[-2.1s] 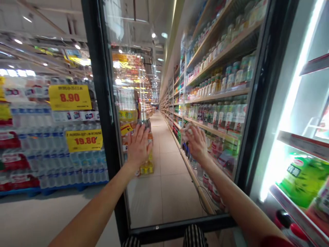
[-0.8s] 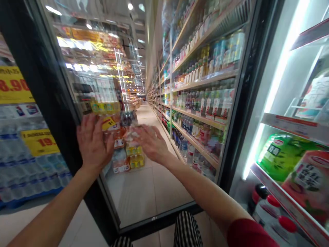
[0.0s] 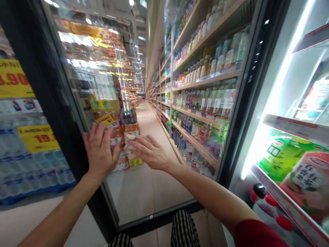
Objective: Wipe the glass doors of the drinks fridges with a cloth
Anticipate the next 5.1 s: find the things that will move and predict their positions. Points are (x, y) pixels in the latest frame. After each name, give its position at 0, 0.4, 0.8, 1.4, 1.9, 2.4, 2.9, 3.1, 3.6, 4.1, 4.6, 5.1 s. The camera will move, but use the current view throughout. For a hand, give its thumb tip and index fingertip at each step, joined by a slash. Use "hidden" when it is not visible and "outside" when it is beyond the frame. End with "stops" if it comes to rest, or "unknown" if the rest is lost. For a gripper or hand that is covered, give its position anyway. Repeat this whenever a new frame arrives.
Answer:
crumpled whitish cloth: (132, 144) (155, 137) (168, 113) (171, 96) (125, 116) (106, 140) (147, 138) (151, 161) (170, 164) (192, 144) (214, 131) (231, 118)
left hand: (121, 143)/(112, 128) (133, 143)/(127, 127) (145, 129)/(144, 112) (132, 122)/(128, 102) (106, 153)/(100, 135) (82, 169)/(74, 151) (116, 171)/(115, 155) (134, 170)/(135, 155) (159, 167)/(163, 155) (171, 161)/(175, 150) (179, 153)/(183, 143) (182, 146)/(188, 135)
right hand: (144, 145)/(134, 139) (169, 138)/(160, 130) (179, 122)/(173, 111) (170, 107)/(162, 94) (134, 128)/(121, 118) (116, 153)/(101, 147) (154, 152)/(143, 146) (162, 162)/(150, 159) (180, 163)/(169, 159) (193, 153)/(188, 144) (211, 141)/(213, 131) (225, 129)/(230, 118)

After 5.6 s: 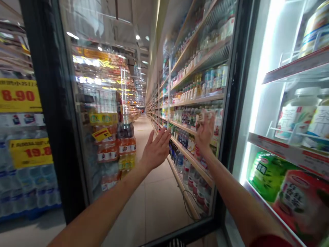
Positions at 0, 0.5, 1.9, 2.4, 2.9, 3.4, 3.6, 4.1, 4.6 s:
crumpled whitish cloth: (205, 119) (180, 120) (131, 101) (108, 76) (107, 79) (140, 102) (159, 99) (191, 112) (180, 141)
left hand: (168, 146)/(172, 134) (150, 131)/(151, 115) (103, 116)/(100, 95) (57, 117)/(51, 94) (51, 119)/(41, 94) (106, 126)/(105, 108) (121, 131)/(121, 114) (145, 142)/(143, 126) (157, 153)/(155, 137)
right hand: (201, 130)/(202, 118) (185, 129)/(181, 118) (137, 108)/(125, 94) (108, 95)/(96, 81) (108, 103)/(94, 90) (144, 114)/(134, 103) (159, 113)/(152, 100) (182, 128)/(182, 115) (183, 150)/(179, 139)

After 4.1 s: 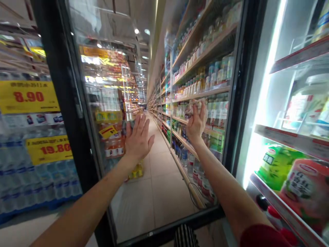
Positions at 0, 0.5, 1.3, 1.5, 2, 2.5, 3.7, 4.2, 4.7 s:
crumpled whitish cloth: (197, 106) (186, 135) (200, 132) (192, 165) (207, 165) (189, 171) (164, 174) hidden hidden
left hand: (154, 137)/(152, 121) (165, 147)/(163, 131) (168, 163)/(170, 150) (172, 169)/(175, 156) (176, 167)/(179, 155) (170, 181)/(175, 170) (163, 183)/(166, 177) unknown
right hand: (188, 122)/(188, 109) (189, 143)/(185, 133) (196, 147)/(196, 137) (193, 166)/(189, 158) (205, 167)/(205, 157) (189, 178)/(183, 170) (192, 165)/(195, 155) (191, 167)/(194, 156) (187, 150)/(191, 139)

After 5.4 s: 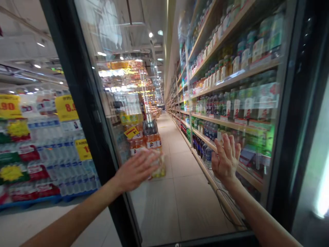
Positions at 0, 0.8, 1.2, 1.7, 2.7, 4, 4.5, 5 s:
crumpled whitish cloth: (155, 163) (176, 162) (186, 173) (194, 168) (192, 128) (153, 126) (129, 107) (129, 92)
left hand: (149, 170)/(159, 164) (166, 170)/(178, 165) (177, 180)/(187, 175) (187, 173)/(201, 170) (184, 141)/(199, 134) (153, 139)/(162, 126) (139, 125)/(139, 107) (141, 112)/(141, 94)
right hand: (213, 152)/(216, 138) (214, 153)/(217, 140) (215, 153)/(218, 140) (216, 154)/(219, 141) (217, 154)/(220, 141) (204, 123)/(206, 106) stops

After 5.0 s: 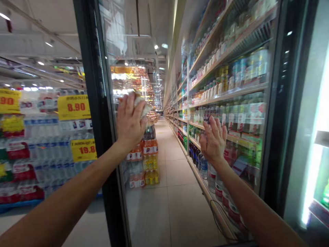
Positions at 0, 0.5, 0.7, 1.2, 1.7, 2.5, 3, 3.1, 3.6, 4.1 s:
crumpled whitish cloth: (139, 105) (164, 123) (170, 133) (158, 112) (141, 102) (155, 125) (234, 118) (201, 119) (193, 127) (197, 126)
left hand: (147, 121)/(149, 107) (163, 136)/(172, 126) (165, 145)/(177, 138) (161, 126)/(169, 115) (150, 121)/(152, 105) (150, 145)/(143, 120) (143, 142)/(133, 123) (143, 142)/(133, 123) (143, 145)/(136, 129) (144, 145)/(138, 130)
right hand: (201, 136)/(203, 121) (202, 136)/(203, 122) (202, 136)/(203, 122) (202, 136)/(203, 123) (202, 136)/(203, 123) (146, 141)/(142, 127) (224, 123)/(232, 114) (194, 133)/(196, 121) (187, 139)/(187, 129) (190, 139)/(190, 127)

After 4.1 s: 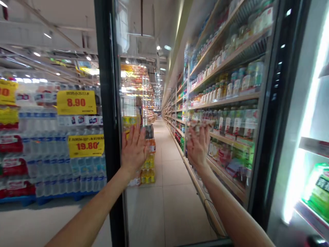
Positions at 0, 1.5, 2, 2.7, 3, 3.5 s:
crumpled whitish cloth: (199, 128) (175, 156) (182, 163) (227, 146) (198, 155) (192, 169)
left hand: (149, 143)/(145, 128) (152, 158)/(150, 146) (152, 159)/(149, 145) (150, 159)/(148, 146) (151, 161)/(150, 147) (151, 176)/(150, 160)
right hand: (192, 139)/(193, 128) (178, 167)/(172, 157) (184, 174)/(178, 164) (212, 155)/(217, 145) (189, 170)/(187, 160) (185, 184)/(182, 172)

